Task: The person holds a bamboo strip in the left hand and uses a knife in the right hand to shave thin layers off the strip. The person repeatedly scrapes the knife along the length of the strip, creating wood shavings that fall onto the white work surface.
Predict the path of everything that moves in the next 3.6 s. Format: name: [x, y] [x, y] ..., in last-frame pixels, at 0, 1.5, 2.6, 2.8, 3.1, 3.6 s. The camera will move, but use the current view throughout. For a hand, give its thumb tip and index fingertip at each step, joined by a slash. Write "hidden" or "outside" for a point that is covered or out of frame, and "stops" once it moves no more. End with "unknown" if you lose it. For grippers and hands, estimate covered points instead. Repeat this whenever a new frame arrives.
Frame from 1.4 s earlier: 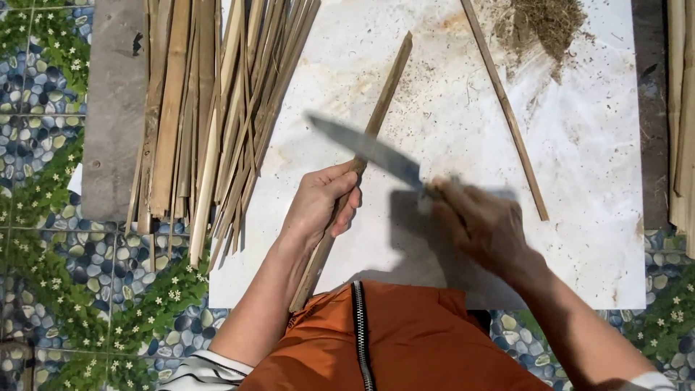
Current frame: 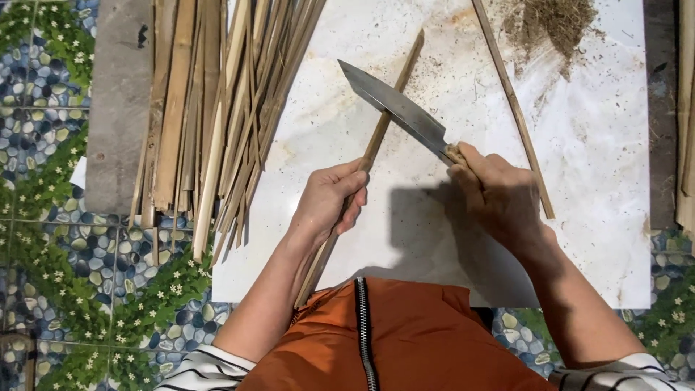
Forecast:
large steel knife with wooden handle: [419, 125] [431, 86] [418, 150] [413, 107] [420, 112] [451, 60]
left hand: [363, 175]/[372, 163] [362, 173]/[373, 161] [358, 167]/[373, 160] stops
right hand: [453, 165]/[457, 144] [456, 123]/[462, 109] [451, 189]/[453, 172] [440, 143]/[443, 130] [456, 148]/[462, 136] [468, 92]/[476, 80]

